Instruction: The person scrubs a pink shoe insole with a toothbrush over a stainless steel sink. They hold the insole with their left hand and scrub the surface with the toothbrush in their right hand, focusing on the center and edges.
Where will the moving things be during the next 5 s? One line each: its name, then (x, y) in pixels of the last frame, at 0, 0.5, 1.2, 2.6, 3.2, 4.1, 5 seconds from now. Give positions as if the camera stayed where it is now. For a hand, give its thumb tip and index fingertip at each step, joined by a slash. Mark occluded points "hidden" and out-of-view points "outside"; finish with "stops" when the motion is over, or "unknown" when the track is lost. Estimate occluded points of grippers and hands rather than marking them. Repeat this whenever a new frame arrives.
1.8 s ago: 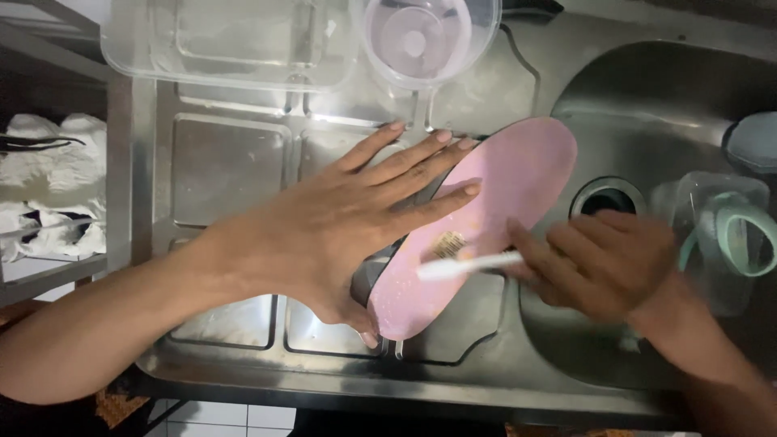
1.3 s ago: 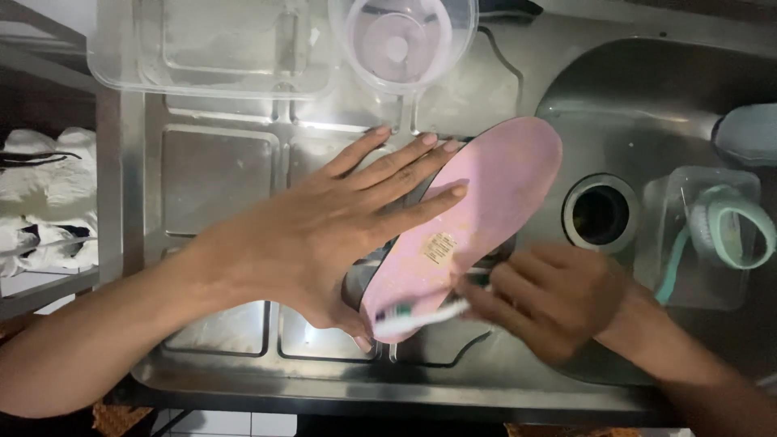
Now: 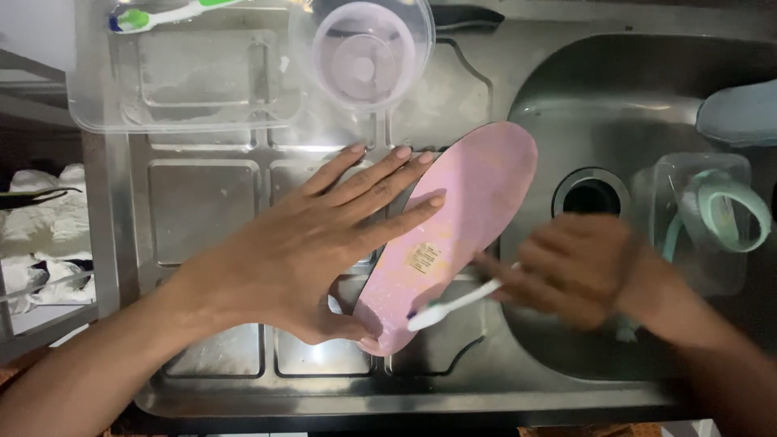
white and teal toothbrush: (505, 282) (526, 250) (563, 212) (602, 158) (529, 208) (633, 120) (548, 149)
left hand: (383, 349)/(445, 200) (390, 338)/(440, 193) (398, 323)/(447, 187) (398, 321)/(439, 183) (401, 321)/(415, 170) (400, 318)/(439, 184) (411, 369)/(440, 190)
right hand: (491, 291)/(476, 256) (521, 254)/(505, 230) (564, 229)/(551, 193) (586, 157)/(588, 138) (560, 197)/(522, 187) (629, 125)/(618, 105) (544, 174)/(534, 140)

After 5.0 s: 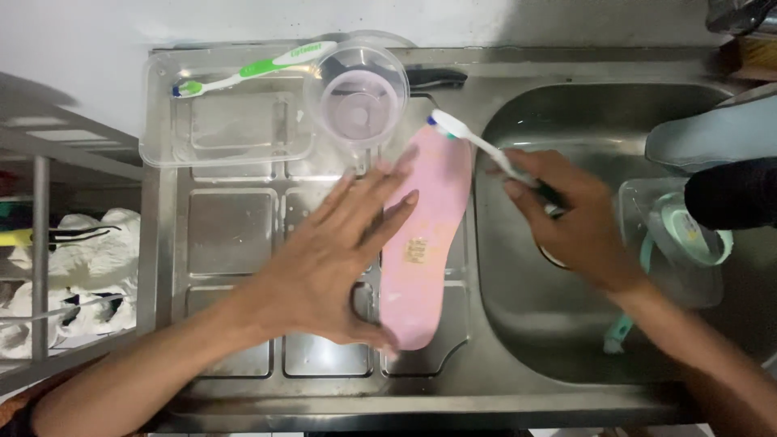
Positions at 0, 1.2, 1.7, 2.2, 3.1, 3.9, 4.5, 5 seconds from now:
pink shoe insole: (422, 233) (428, 221) (426, 220) (426, 218) (431, 225) (445, 233) (440, 238) (436, 235)
white and teal toothbrush: (507, 166) (516, 221) (475, 250) (513, 227) (498, 233) (512, 209) (522, 192) (514, 222)
left hand: (402, 361)/(418, 198) (427, 332)/(443, 199) (420, 336)/(441, 198) (424, 333)/(443, 196) (429, 310)/(445, 201) (421, 300)/(451, 178) (416, 312)/(445, 179) (417, 296)/(444, 189)
right hand: (507, 186)/(496, 160) (472, 254)/(516, 223) (430, 288)/(475, 252) (479, 270)/(509, 227) (463, 279)/(495, 241) (481, 243)/(506, 217) (479, 226)/(525, 197) (488, 243)/(517, 221)

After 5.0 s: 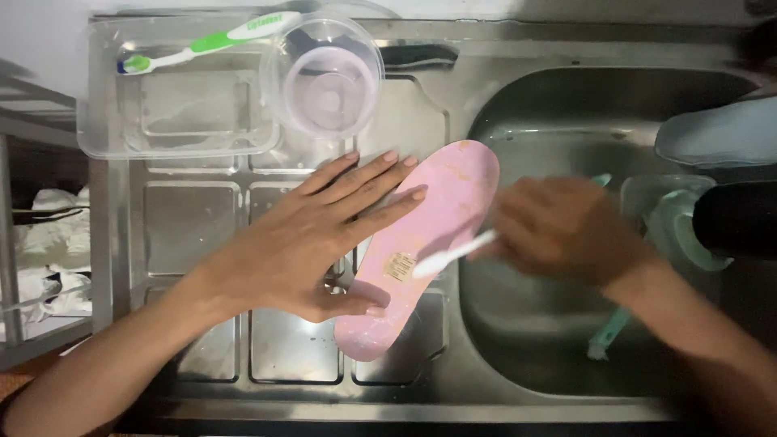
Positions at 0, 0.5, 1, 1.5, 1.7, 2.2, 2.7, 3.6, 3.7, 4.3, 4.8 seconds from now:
pink shoe insole: (415, 248) (415, 247) (413, 248) (408, 239) (409, 228) stops
white and teal toothbrush: (504, 231) (527, 202) (509, 214) (502, 215) (517, 200) (507, 175) (494, 195) (558, 204) (552, 208) (547, 196) (555, 188)
left hand: (392, 312)/(425, 196) (392, 311)/(423, 194) (393, 313)/(412, 182) (388, 296)/(408, 178) (386, 275)/(413, 169) (390, 262)/(421, 165) (396, 323)/(404, 186) (383, 325)/(400, 191) (382, 327)/(400, 189) (383, 322)/(404, 190) (385, 320)/(405, 187)
right hand: (474, 253)/(508, 228) (500, 221)/(531, 202) (493, 230)/(504, 204) (487, 217)/(491, 196) (505, 208)/(500, 200) (476, 180)/(481, 181) (458, 217)/(475, 199) (571, 199)/(529, 194) (555, 192)/(520, 196) (508, 221)/(539, 189) (514, 212)/(580, 219)

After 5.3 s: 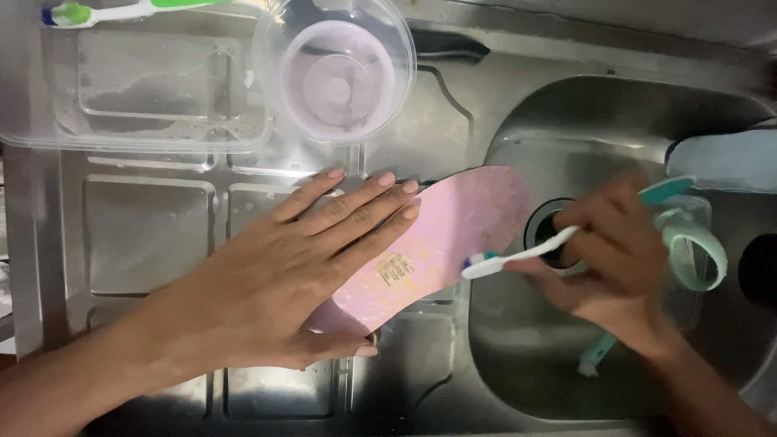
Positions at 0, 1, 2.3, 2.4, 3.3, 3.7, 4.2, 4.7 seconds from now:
pink shoe insole: (419, 250) (422, 251) (378, 266) (370, 271) (375, 274) (386, 278) (401, 282) (402, 281)
white and teal toothbrush: (573, 231) (558, 222) (578, 216) (559, 241) (540, 252) (487, 271) (489, 238) (536, 191)
left hand: (379, 356)/(417, 211) (383, 353)/(419, 213) (318, 343)/(414, 212) (355, 343)/(407, 221) (403, 329)/(424, 222) (386, 323)/(435, 226) (396, 321)/(447, 233) (397, 322)/(445, 230)
right hand: (504, 265)/(576, 266) (514, 243)/(557, 251) (540, 230)/(578, 242) (513, 272)/(552, 272) (483, 288)/(523, 273) (437, 324)/(504, 308) (464, 276)/(501, 270) (478, 227)/(538, 225)

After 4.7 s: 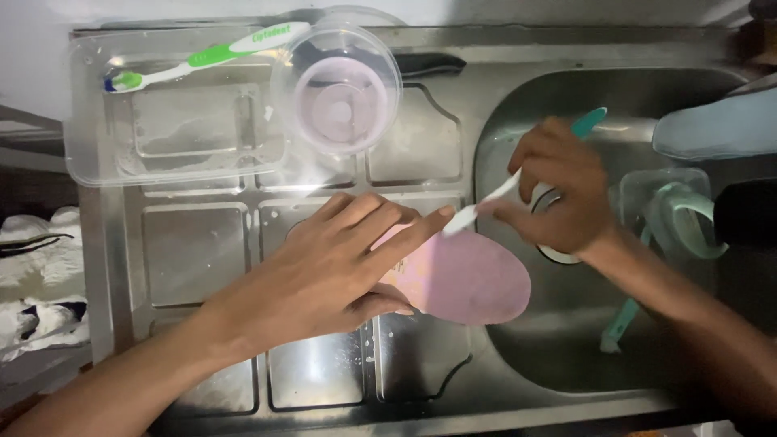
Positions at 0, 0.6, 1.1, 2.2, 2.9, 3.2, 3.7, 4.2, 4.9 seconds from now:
pink shoe insole: (413, 267) (409, 268) (407, 267) (407, 271) (403, 231) (421, 251) (442, 238) stops
white and teal toothbrush: (522, 175) (508, 189) (476, 236) (496, 196) (527, 199) (475, 259) (491, 267) (512, 260) (511, 251)
left hand: (414, 307)/(443, 216) (412, 306)/(445, 215) (408, 309)/(444, 215) (407, 307)/(446, 217) (421, 318)/(401, 176) (346, 372)/(416, 224) (412, 359)/(438, 227) stops
right hand: (476, 213)/(530, 205) (468, 230)/(514, 219) (436, 282)/(491, 263) (465, 232)/(506, 232) (452, 241)/(522, 235) (405, 308)/(476, 299) (432, 318)/(491, 301) (460, 298)/(498, 282) (461, 285)/(497, 271)

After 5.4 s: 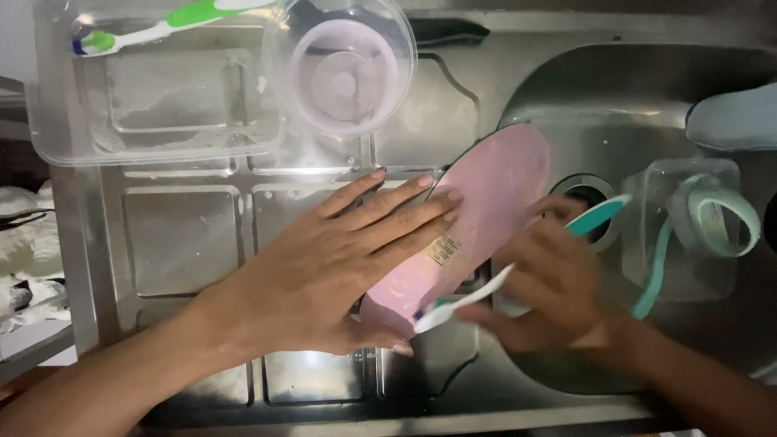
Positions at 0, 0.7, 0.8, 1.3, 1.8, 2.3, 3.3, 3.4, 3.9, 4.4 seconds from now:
white and teal toothbrush: (517, 265) (578, 204) (542, 239) (472, 248) (499, 199) (512, 195) (459, 268) (475, 247) (490, 244) (485, 245)
left hand: (420, 356)/(456, 217) (411, 359)/(454, 217) (409, 360)/(454, 217) (389, 349)/(434, 183) (397, 357)/(435, 191) (377, 346)/(436, 189) (368, 353)/(434, 203) (368, 353)/(437, 202) (365, 372)/(435, 206) (367, 346)/(433, 205)
right hand: (454, 317)/(504, 291) (519, 230)/(577, 238) (482, 279)/(527, 262) (436, 275)/(467, 275) (458, 224)/(500, 235) (469, 224)/(486, 235) (410, 317)/(457, 300) (432, 302)/(476, 291) (432, 302)/(471, 268) (426, 310)/(478, 278)

